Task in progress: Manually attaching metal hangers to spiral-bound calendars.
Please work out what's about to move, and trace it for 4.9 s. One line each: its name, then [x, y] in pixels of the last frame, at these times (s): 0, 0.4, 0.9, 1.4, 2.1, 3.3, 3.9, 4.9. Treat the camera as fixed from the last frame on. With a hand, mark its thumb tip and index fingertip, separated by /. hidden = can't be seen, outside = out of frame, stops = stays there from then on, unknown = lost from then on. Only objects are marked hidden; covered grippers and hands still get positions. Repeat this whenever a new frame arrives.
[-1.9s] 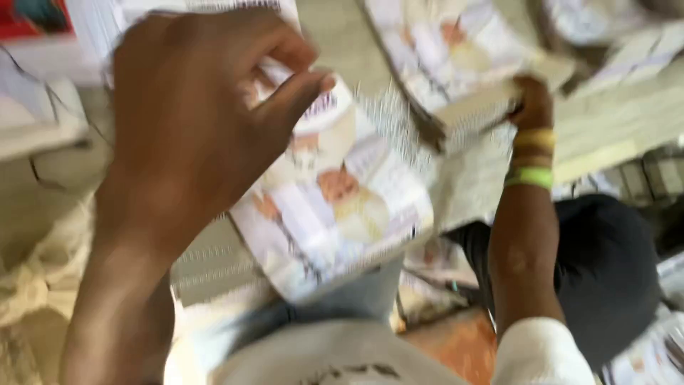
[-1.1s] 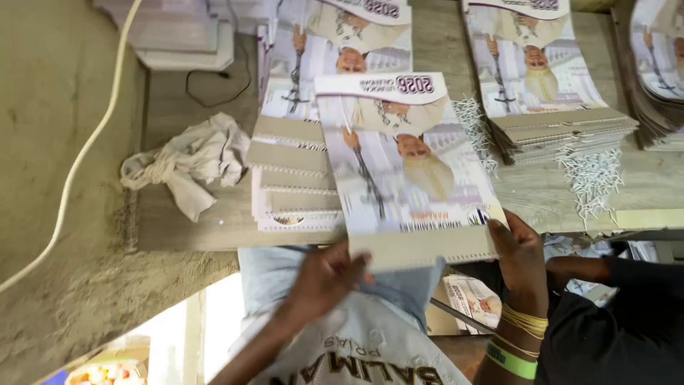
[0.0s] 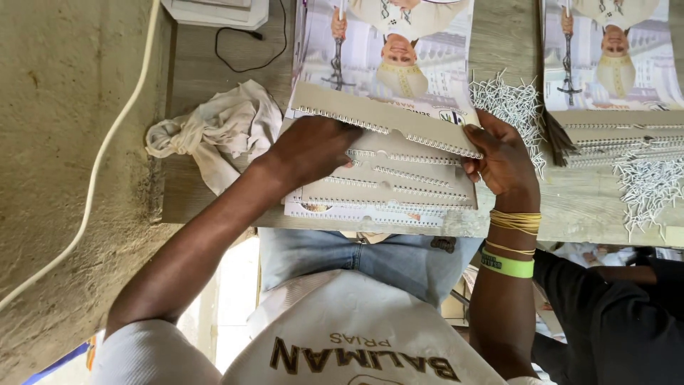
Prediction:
spiral-bound calendar with pope picture: [387, 59] [398, 58] [394, 72] [387, 71] [389, 150] [375, 156] [379, 164] [370, 165]
spiral-bound calendar with pope picture: [395, 148] [395, 148] [395, 148] [427, 182] [463, 54] hidden [286, 171] hidden
spiral-bound calendar with pope picture: [395, 169] [395, 169] [395, 169] [405, 190] hidden hidden hidden hidden
spiral-bound calendar with pope picture: [369, 214] [369, 214] [369, 214] [369, 214] [449, 259] hidden hidden hidden
white wire hanger: hidden hidden hidden hidden hidden [499, 253] [411, 251] [374, 244]
left hand: [351, 163]/[362, 139] [356, 148]/[363, 149] [349, 183]/[381, 156] [350, 146]/[398, 131] [364, 220]/[389, 217] [357, 245]/[363, 236] [367, 244]/[372, 242] [341, 239]/[347, 234]
right hand: [466, 128]/[462, 109] [466, 131]/[463, 110] [461, 139]/[456, 111] [450, 145]/[447, 114] [496, 170]/[486, 152] [481, 232]/[480, 234] [433, 251]/[432, 255] [391, 244]/[391, 248]

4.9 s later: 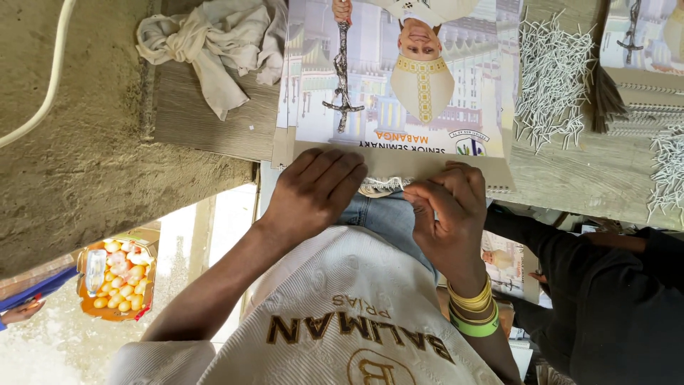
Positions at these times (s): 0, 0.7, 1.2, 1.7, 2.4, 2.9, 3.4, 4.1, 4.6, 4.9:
spiral-bound calendar with pope picture: [404, 80] [418, 77] [412, 82] [408, 81] [422, 77] [430, 77] [476, 46] [444, 42] [455, 23] [452, 49]
spiral-bound calendar with pope picture: [300, 82] [300, 82] [300, 82] [300, 82] [300, 82] [300, 82] [300, 82] [300, 82] [452, 147] [422, 162]
white wire hanger: [391, 182] [428, 186] [439, 189] [438, 185] [440, 181] [436, 171] [471, 147] [432, 131] [449, 132] [461, 129]
left hand: [356, 170]/[363, 167] [414, 185]/[409, 189] [414, 181]/[418, 185] [417, 166]/[418, 180] [421, 171]/[407, 174] [398, 167]/[383, 159] [392, 129]/[399, 140] [388, 163]/[372, 175] [387, 145]/[388, 140] [392, 179]/[395, 170]
right hand: [411, 183]/[410, 188] [426, 178]/[426, 187] [431, 177]/[431, 186] [426, 174]/[434, 172] [425, 174]/[434, 174] [431, 167]/[443, 171] [567, 165]/[563, 173] [500, 176]/[506, 168] [488, 171]/[509, 163] [503, 165]/[509, 166]

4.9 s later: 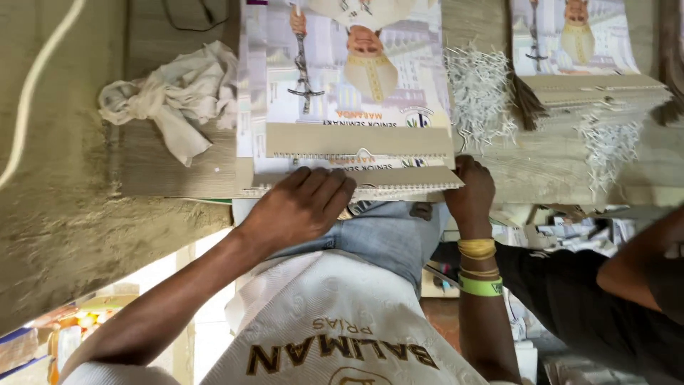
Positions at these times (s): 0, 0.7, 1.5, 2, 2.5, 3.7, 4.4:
spiral-bound calendar with pope picture: [363, 173] [348, 164] [343, 167] [345, 159] [349, 159] [305, 164] [367, 164]
white wire hanger: hidden [382, 180] [355, 180] [349, 177] [363, 177] hidden hidden
left hand: [338, 191]/[341, 183] [326, 178]/[328, 178] [326, 179]/[328, 175] [327, 174]/[331, 175] [345, 170]/[349, 176] [374, 172]/[379, 170] [324, 175]/[327, 184]
right hand: [449, 169]/[455, 170] [411, 184]/[399, 183] [378, 179]/[366, 181] [354, 191]/[367, 165] [369, 170]/[365, 173] [369, 171]/[371, 177] [459, 145]/[442, 128]

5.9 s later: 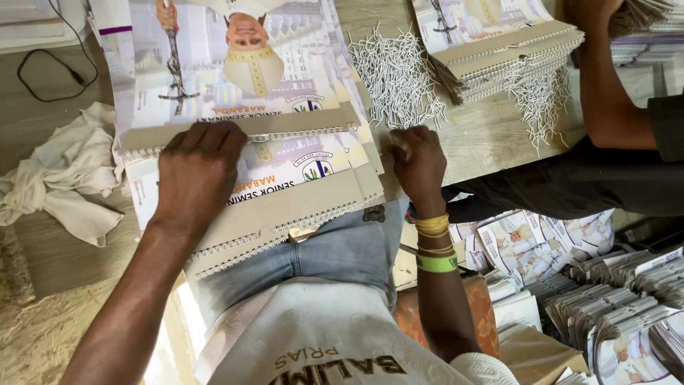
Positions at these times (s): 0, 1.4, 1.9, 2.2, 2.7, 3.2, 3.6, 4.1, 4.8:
spiral-bound calendar with pope picture: [235, 53] [235, 95] stops
spiral-bound calendar with pope picture: [283, 182] [254, 187] [248, 183] [251, 181] [238, 185] [230, 180] [235, 176] [232, 177] [243, 171]
white wire hanger: [254, 137] [235, 134] stops
white wire hanger: hidden [444, 185] [302, 213] [284, 208] [249, 218] [254, 219] [274, 210] [269, 208] [275, 210]
left hand: [233, 139]/[238, 144] [232, 254]/[244, 240] [214, 241]/[214, 228] [216, 230]/[224, 232] [187, 224]/[199, 225] [189, 221]/[199, 224] [241, 210]/[251, 222] [233, 212]/[251, 211] [241, 222]/[251, 208]
right hand: [393, 147]/[389, 140] [422, 158]/[419, 168] [320, 197]/[316, 208] [303, 197]/[304, 204] [263, 213]/[264, 218] [262, 217]/[267, 197] [273, 198]/[276, 206] [267, 198]/[269, 209] [294, 197]/[292, 206]

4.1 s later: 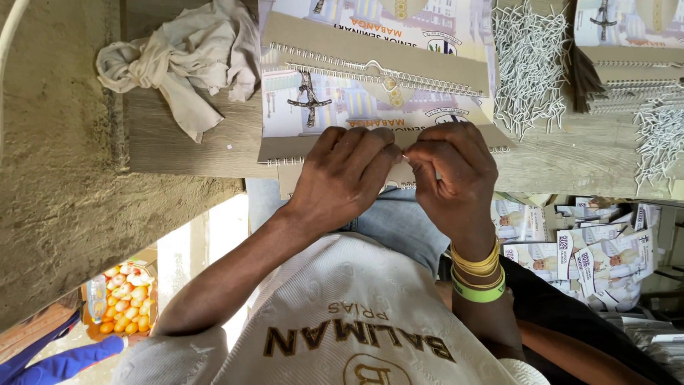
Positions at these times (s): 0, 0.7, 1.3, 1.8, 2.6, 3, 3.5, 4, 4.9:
spiral-bound calendar with pope picture: [376, 112] [389, 109] [406, 87] [406, 73] [375, 76] stops
spiral-bound calendar with pope picture: [367, 180] [367, 180] [367, 180] [367, 180] [382, 143] [373, 146] [360, 146] [348, 145] [375, 129]
white wire hanger: [404, 156] [406, 160] hidden hidden [424, 174] [394, 167] [389, 167] [357, 165] hidden
left hand: [380, 148]/[390, 153] [383, 161]/[393, 150] [363, 115]/[380, 114] [358, 91]/[378, 92] [339, 168]/[348, 170] [340, 160]/[347, 167] [337, 162]/[346, 167] [323, 151]/[328, 165] [384, 157]/[383, 166]
right hand: [405, 145]/[405, 157] [429, 154]/[427, 161] [498, 130]/[507, 130] [520, 127]/[515, 128] [450, 164]/[449, 171] [417, 163]/[416, 172] [416, 164]/[410, 175] [378, 168]/[371, 177] [413, 148]/[406, 163]

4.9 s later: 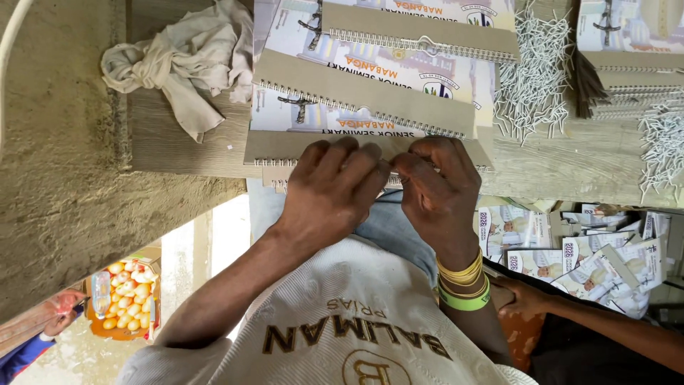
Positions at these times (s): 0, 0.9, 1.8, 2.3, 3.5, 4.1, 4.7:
spiral-bound calendar with pope picture: [358, 135] [352, 141] [352, 136] [344, 136] [422, 120] [364, 122] [386, 124]
white wire hanger: hidden [370, 166] [388, 169] [398, 171] [396, 132] [370, 146] [388, 146]
left hand: [372, 162]/[373, 171] [344, 156]/[336, 157] [373, 157]/[379, 167] [369, 155]/[377, 167] [382, 129]/[367, 111] [374, 186]/[353, 176] [358, 169]/[368, 161]
right hand: [403, 154]/[396, 169] [378, 165]/[393, 155] [395, 152]/[403, 165] [399, 157]/[401, 168] [544, 143]/[540, 148] [551, 150]/[541, 147] [574, 151]/[557, 152]

